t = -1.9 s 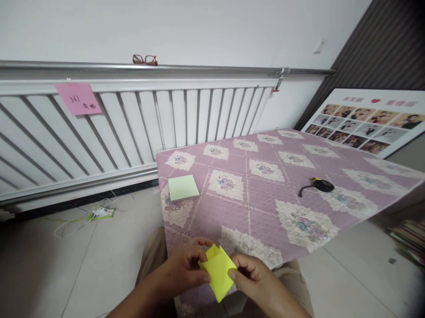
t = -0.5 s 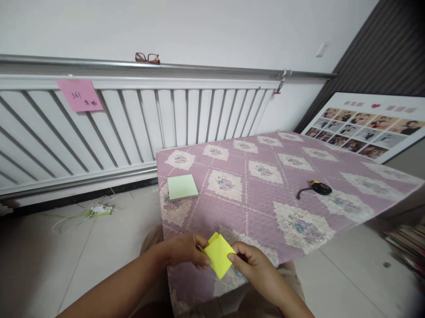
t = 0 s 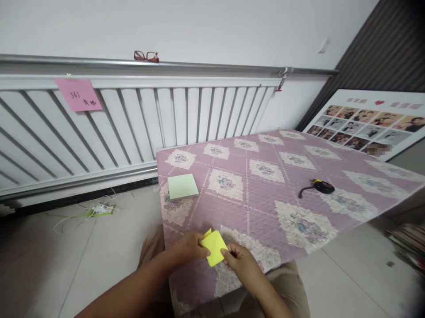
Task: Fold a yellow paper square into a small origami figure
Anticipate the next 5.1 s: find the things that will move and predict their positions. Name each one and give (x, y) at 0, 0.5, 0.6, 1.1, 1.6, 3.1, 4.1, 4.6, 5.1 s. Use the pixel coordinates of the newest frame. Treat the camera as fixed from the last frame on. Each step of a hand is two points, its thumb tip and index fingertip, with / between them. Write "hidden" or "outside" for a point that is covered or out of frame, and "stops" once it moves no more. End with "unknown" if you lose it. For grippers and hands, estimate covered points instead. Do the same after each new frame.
left hand: (207, 254)/(207, 254) (202, 247)/(202, 245) (203, 246)/(202, 242) (215, 280)/(216, 259) (212, 272)/(216, 258) (213, 275)/(215, 257) (202, 273)/(209, 243) (201, 265)/(209, 242) (203, 262)/(211, 243)
right hand: (221, 248)/(226, 259) (219, 246)/(220, 254) (219, 245)/(220, 253) (223, 247)/(223, 256) (225, 249)/(222, 252) (223, 228)/(220, 232) (210, 279)/(206, 247) (215, 292)/(205, 255) (213, 295)/(206, 258)

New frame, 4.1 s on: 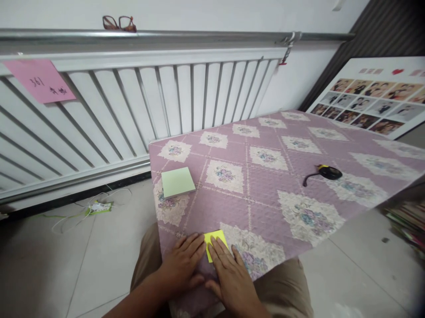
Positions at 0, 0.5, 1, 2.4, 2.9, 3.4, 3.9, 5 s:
folded yellow paper: (214, 243) (216, 243) (216, 243) (220, 252) stops
left hand: (201, 277)/(208, 245) (200, 267)/(209, 243) (202, 265)/(210, 244) (205, 246)/(206, 244) (206, 250)/(202, 247) (206, 250)/(202, 249) (203, 244)/(204, 247) (205, 242)/(203, 244)
right hand: (210, 280)/(205, 247) (216, 292)/(205, 256) (214, 296)/(206, 258) (231, 258)/(232, 253) (230, 257)/(232, 251) (230, 258)/(232, 251) (230, 257)/(231, 251) (224, 270)/(217, 266)

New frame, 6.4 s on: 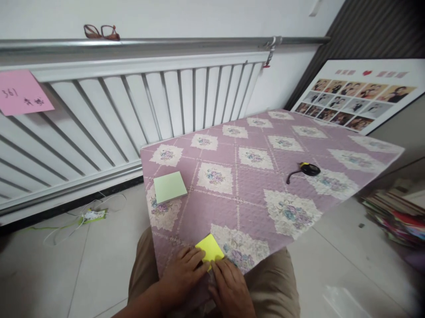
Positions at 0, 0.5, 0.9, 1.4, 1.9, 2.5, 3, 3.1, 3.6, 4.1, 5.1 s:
left hand: (203, 276)/(210, 265) (201, 282)/(211, 266) (198, 283)/(209, 264) (189, 262)/(199, 245) (196, 249)/(195, 247) (195, 250)/(196, 250) (193, 253)/(193, 251) (194, 252)/(193, 251) (195, 248)/(194, 249) (195, 250)/(196, 253) (199, 249)/(202, 248)
right hand: (212, 281)/(211, 264) (210, 279)/(206, 255) (205, 284)/(202, 251) (217, 254)/(216, 238) stops

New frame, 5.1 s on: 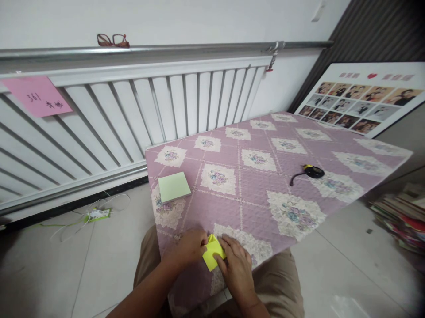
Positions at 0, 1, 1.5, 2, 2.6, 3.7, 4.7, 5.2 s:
folded yellow paper: (212, 253) (213, 252) (212, 252) (213, 251) (217, 250) (208, 261) (205, 257) (205, 257)
left hand: (202, 248)/(206, 246) (201, 247)/(206, 248) (204, 256)/(208, 249) (206, 254)/(207, 248) (206, 243)/(209, 245) (203, 254)/(207, 252) (193, 256)/(192, 250) (194, 256)/(192, 251)
right hand: (218, 253)/(218, 238) (220, 252)/(219, 240) (223, 254)/(218, 246) (215, 269)/(214, 249) (224, 252)/(221, 261) (219, 260)/(218, 248) (215, 262)/(213, 250) (215, 262)/(214, 250)

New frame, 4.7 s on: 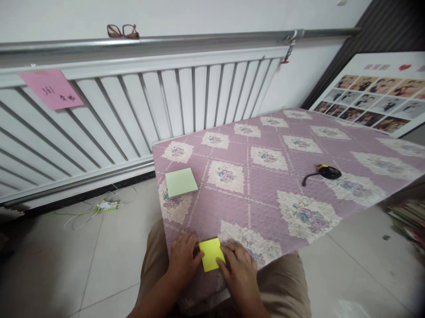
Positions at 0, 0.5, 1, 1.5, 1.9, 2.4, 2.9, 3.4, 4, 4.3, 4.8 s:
left hand: (199, 252)/(199, 246) (200, 252)/(199, 247) (201, 249)/(203, 246) (207, 250)/(212, 245) (206, 249)/(209, 248) (205, 249)/(209, 252) (204, 249)/(213, 243) (207, 248)/(213, 245) (212, 245)/(216, 243) (212, 242)/(215, 242) (209, 245)/(213, 246)
right hand: (222, 259)/(220, 247) (222, 259)/(221, 247) (222, 259)/(221, 247) (222, 259)/(223, 245) (223, 260)/(222, 246) (223, 261)/(219, 247) (224, 261)/(218, 246) (224, 261)/(219, 249) (225, 261)/(219, 245) (225, 261)/(220, 244) (216, 267)/(211, 261)

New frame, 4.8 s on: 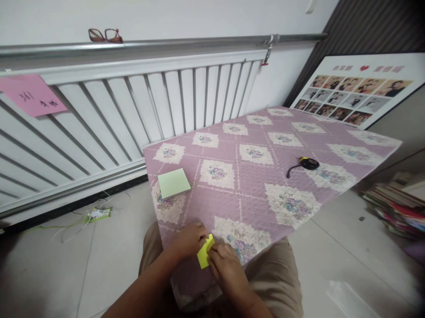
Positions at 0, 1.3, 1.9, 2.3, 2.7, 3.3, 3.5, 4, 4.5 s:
folded yellow paper: (205, 252) (207, 243) (212, 242) (216, 248) (215, 244) stops
left hand: (204, 240)/(208, 241) (199, 247)/(206, 245) (202, 239)/(205, 242) (205, 245)/(209, 239) (201, 239)/(204, 238) (201, 239)/(204, 239) (201, 239)/(204, 239) (202, 240)/(206, 241) (200, 245)/(201, 248)
right hand: (212, 260)/(207, 256) (213, 247)/(212, 253) (216, 244)/(213, 246) (220, 238)/(224, 248) (223, 244)/(220, 234) (220, 245)/(219, 246) (221, 244)/(218, 240) (222, 244)/(218, 242) (222, 244)/(222, 249)

